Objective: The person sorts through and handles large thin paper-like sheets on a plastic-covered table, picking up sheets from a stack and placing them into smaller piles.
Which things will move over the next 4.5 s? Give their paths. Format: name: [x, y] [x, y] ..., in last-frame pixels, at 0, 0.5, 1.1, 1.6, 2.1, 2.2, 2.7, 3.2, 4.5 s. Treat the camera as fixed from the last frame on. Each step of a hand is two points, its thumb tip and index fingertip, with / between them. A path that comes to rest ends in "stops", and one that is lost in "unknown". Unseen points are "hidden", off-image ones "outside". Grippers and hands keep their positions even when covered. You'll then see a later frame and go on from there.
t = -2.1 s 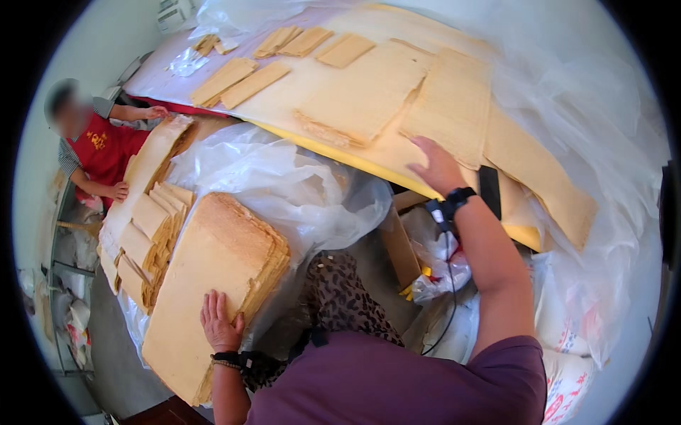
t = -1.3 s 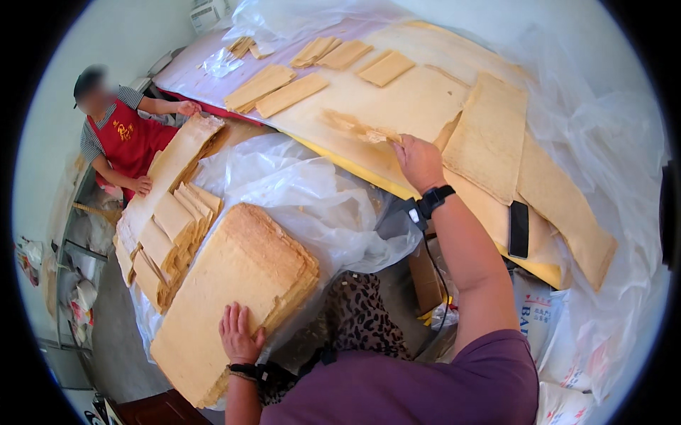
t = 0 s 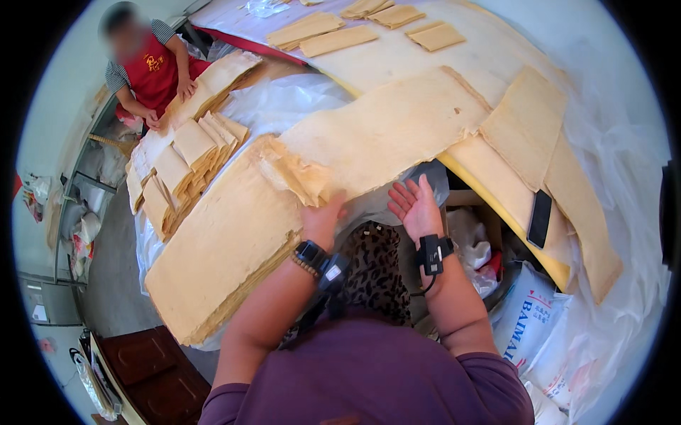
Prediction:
large thin tan sheet with a small brown hole: [372, 133] [239, 189] [224, 253] [194, 288] [190, 291] [187, 294] [195, 276] [214, 256] [196, 269]
left hand: [337, 192]/[332, 188] [162, 265]/[156, 253] [195, 316]/[201, 313] [190, 332]/[190, 332] [191, 324]/[189, 327] [188, 322]/[186, 325] [200, 307]/[197, 307] [188, 300]/[187, 286] [193, 303]/[191, 294]
right hand: [425, 175]/[404, 180] [411, 157]/[405, 151] [334, 168]/[340, 165] [236, 266]/[237, 264] [207, 305]/[212, 304] [204, 305]/[209, 303] [187, 294]/[200, 294] [182, 288]/[193, 281] [181, 288]/[190, 287]

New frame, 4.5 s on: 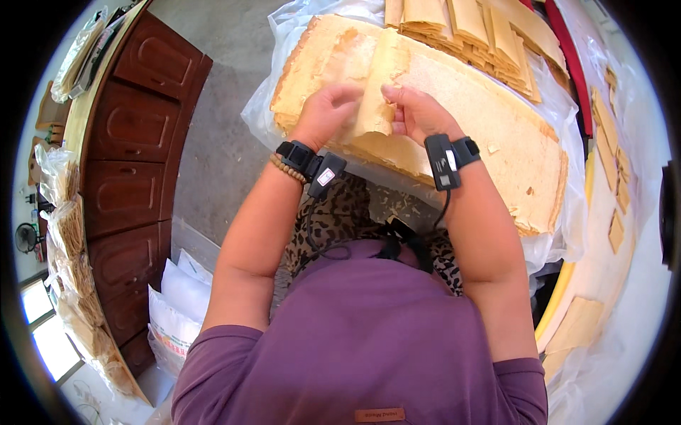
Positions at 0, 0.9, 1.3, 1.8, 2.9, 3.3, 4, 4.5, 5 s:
large thin tan sheet with a small brown hole: [452, 115] [443, 123] [448, 109] [443, 108] [444, 107] [445, 106] [448, 106] [468, 130] [490, 151]
left hand: [353, 102]/[358, 92] [335, 91]/[353, 95] [359, 118]/[364, 103] [378, 88]/[368, 83] [371, 88]/[366, 80] [376, 90]/[375, 80] [376, 89]/[371, 88] [406, 88]/[406, 63] [413, 110]/[422, 88]
right hand: [384, 84]/[376, 91] [378, 116]/[377, 110] [417, 97]/[412, 101] [405, 99]/[396, 106] [420, 99]/[412, 99] [429, 98]/[418, 93] [436, 97]/[425, 93] [493, 151]/[479, 146] [523, 196]/[512, 189]

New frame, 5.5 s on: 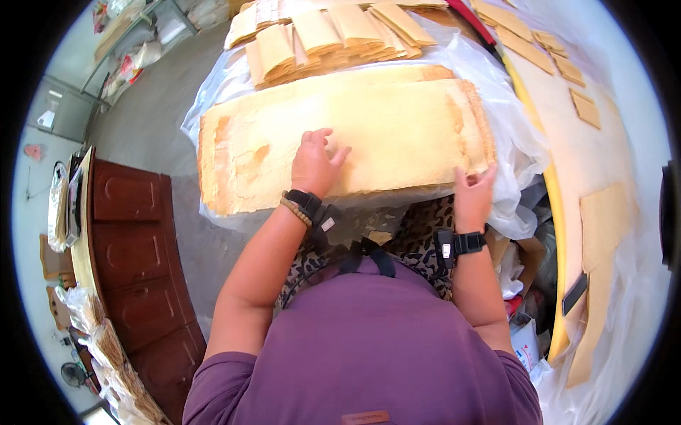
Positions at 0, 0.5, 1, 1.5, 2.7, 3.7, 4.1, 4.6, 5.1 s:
large thin tan sheet with a small brown hole: [402, 133] [398, 133] [400, 134] [405, 130] [457, 114] [534, 119] [593, 119] [337, 133] [328, 136]
left hand: [346, 149]/[335, 141] [354, 164]/[352, 180] [332, 168]/[335, 153] [333, 173]/[336, 156] [449, 160]/[441, 142] [419, 149]/[420, 129] [409, 132]/[412, 130] [289, 151]/[295, 148] [321, 178]/[308, 146]
right hand: [459, 168]/[480, 166] [358, 200]/[366, 167] [353, 179]/[365, 150] [382, 138]/[388, 137] [504, 95]/[495, 91] [598, 120]/[589, 114] [612, 107]/[606, 95] [376, 163]/[375, 143] [453, 160]/[456, 147]

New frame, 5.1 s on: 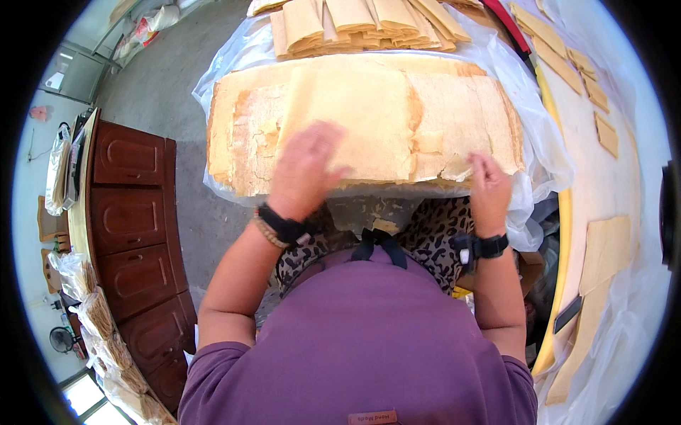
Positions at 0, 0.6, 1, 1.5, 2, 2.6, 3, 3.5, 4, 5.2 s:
large thin tan sheet with a small brown hole: [349, 119] [344, 122] [312, 102] [332, 92] [377, 116] [384, 130] [379, 127] [368, 113] [384, 121] [383, 140]
left hand: [336, 162]/[327, 127] [350, 138]/[352, 140] [276, 106]/[282, 100] [292, 78]/[298, 72] [418, 158]/[424, 143] [341, 151]/[338, 121] [318, 126]/[306, 124] [317, 113]/[323, 110] [337, 126]/[338, 125] [309, 174]/[330, 155]
right hand: [474, 162]/[478, 148] [426, 167]/[409, 160] [421, 174]/[406, 169] [402, 139]/[413, 133] [436, 133]/[407, 143] [439, 145]/[444, 143] [388, 177]/[413, 128] [414, 150]/[409, 128] [442, 92]/[445, 86] [443, 190]/[423, 190]

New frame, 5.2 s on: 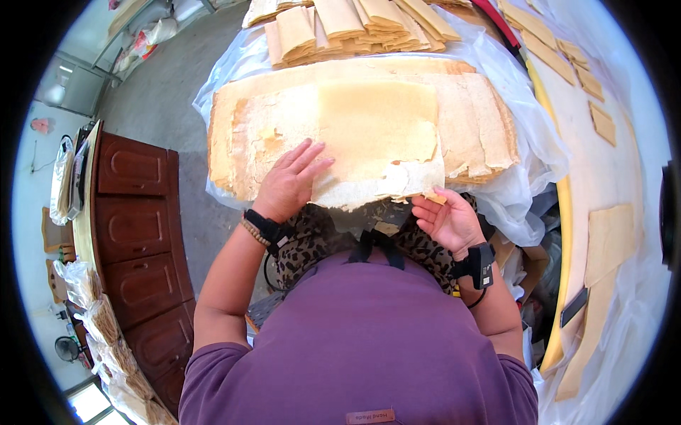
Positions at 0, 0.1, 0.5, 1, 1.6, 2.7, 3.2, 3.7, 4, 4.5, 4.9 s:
large thin tan sheet with a small brown hole: [378, 140] [378, 136] [380, 125] [378, 115] [377, 136] [369, 137] [371, 137] [394, 69] [320, 16] stops
large thin tan sheet with torn, ragged edges: [364, 134] [364, 134] [364, 134] [364, 134] [364, 134] [364, 134] [364, 134] [364, 134] [364, 134] [379, 130] [361, 134]
left hand: [308, 177]/[328, 158] [319, 180]/[337, 160] [337, 140]/[332, 142] [363, 156]/[363, 112] [333, 153]/[336, 149] [399, 170]/[392, 123] [364, 160]/[352, 120] [341, 71]/[342, 70] [300, 23]/[286, 28] [300, 195]/[310, 165] [268, 187]/[274, 171]
right hand: [439, 186]/[421, 188] [443, 181]/[423, 182] [409, 176]/[406, 153] [395, 171]/[395, 142] [429, 157]/[426, 148] [408, 128]/[421, 113] [385, 153]/[392, 118] [495, 134]/[494, 126] [519, 182]/[516, 175] [507, 163]/[498, 168] [515, 153]/[510, 157]

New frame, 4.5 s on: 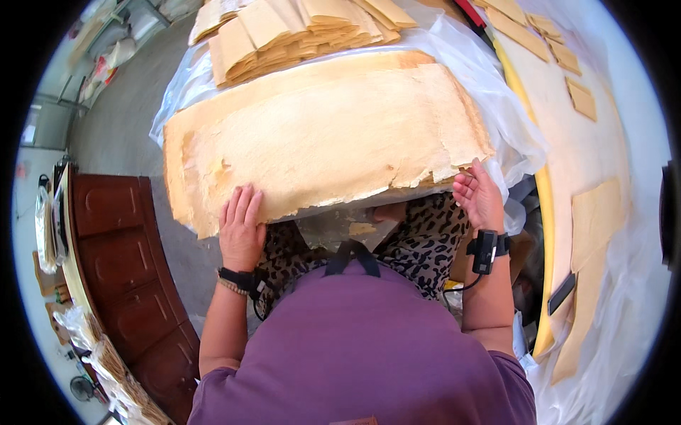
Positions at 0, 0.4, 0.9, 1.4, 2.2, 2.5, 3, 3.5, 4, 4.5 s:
large thin tan sheet with torn, ragged edges: [330, 143] [314, 148] [314, 131] [309, 143] [323, 133] [319, 135] [317, 134] [331, 123] [329, 127] [336, 131]
left hand: [260, 220]/[264, 190] [229, 217]/[230, 201] [194, 202]/[186, 189] [222, 211]/[215, 200] [233, 201]/[213, 182] [225, 201]/[213, 181] [204, 178]/[204, 169] [238, 135]/[239, 122] [238, 132]/[239, 121] [239, 140]/[243, 133]
right hand: [477, 160]/[467, 165] [485, 147]/[480, 151] [488, 139]/[484, 142] [447, 151]/[446, 146] [238, 180]/[246, 172] [251, 154]/[254, 154] [295, 159]/[300, 158] [256, 101]/[271, 111] [265, 116]/[267, 119] [341, 104]/[341, 104]

